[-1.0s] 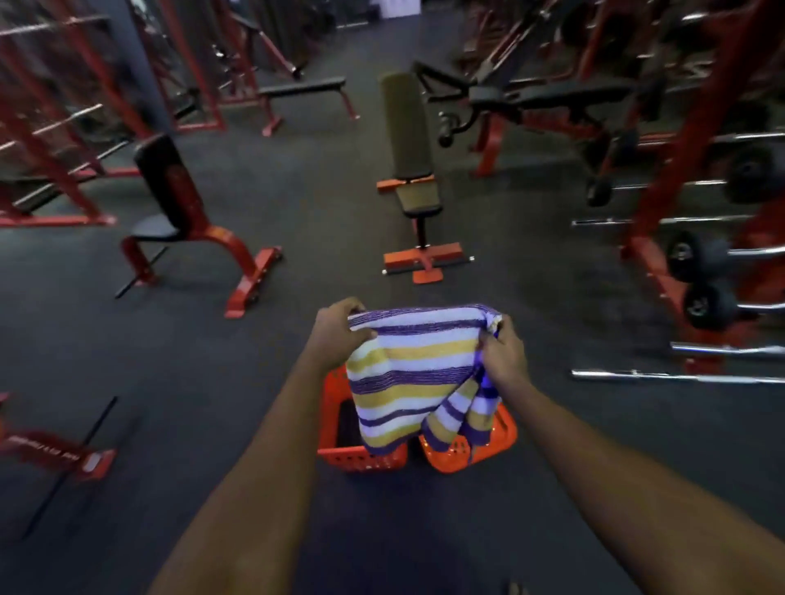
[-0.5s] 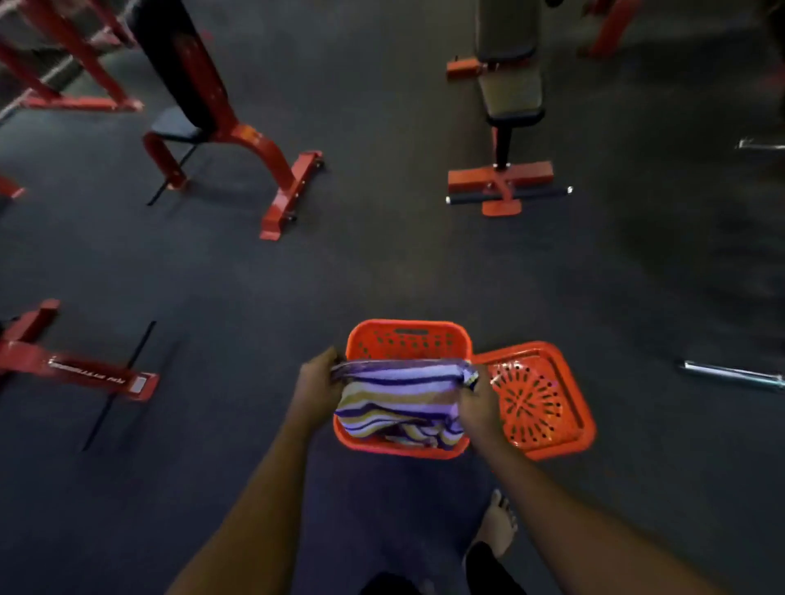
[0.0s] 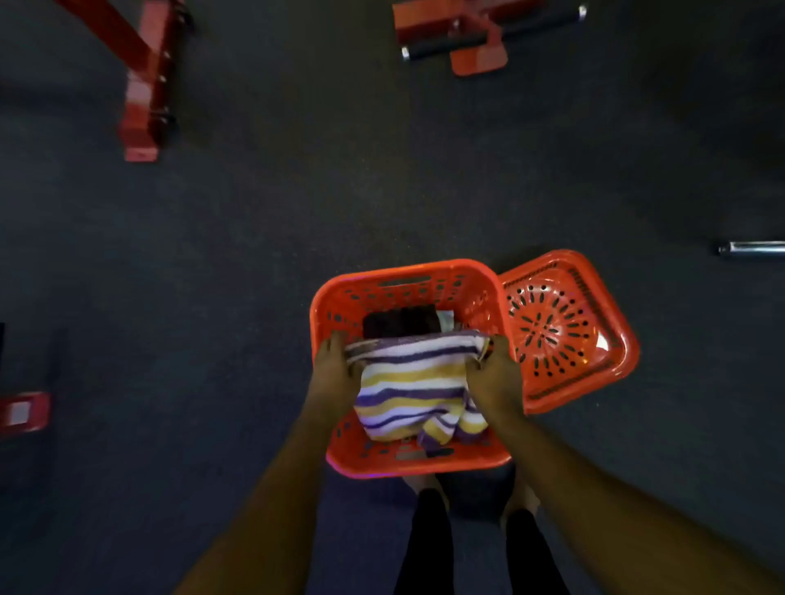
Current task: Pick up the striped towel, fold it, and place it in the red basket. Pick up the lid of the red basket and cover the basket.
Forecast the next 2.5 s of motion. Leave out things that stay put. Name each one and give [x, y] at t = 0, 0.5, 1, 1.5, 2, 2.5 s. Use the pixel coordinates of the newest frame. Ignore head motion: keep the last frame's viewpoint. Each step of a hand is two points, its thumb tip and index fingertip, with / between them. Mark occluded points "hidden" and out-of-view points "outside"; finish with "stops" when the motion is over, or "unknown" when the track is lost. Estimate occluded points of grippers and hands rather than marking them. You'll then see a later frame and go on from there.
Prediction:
striped towel: [415, 388] [418, 355] [418, 355] [418, 355] [418, 355] hidden
red basket lid: [554, 330] [554, 330] [554, 330] [536, 321] [575, 308] [419, 368]
left hand: [354, 365]/[350, 348] [411, 340]/[418, 331] [580, 378]/[585, 371] [584, 386]/[579, 367] [618, 263]/[585, 292] [326, 362]/[329, 371]
right hand: [472, 358]/[485, 348] [526, 341]/[523, 330] [624, 392]/[616, 382] [645, 359]/[616, 359] [692, 328]/[682, 342] [496, 385]/[518, 383]

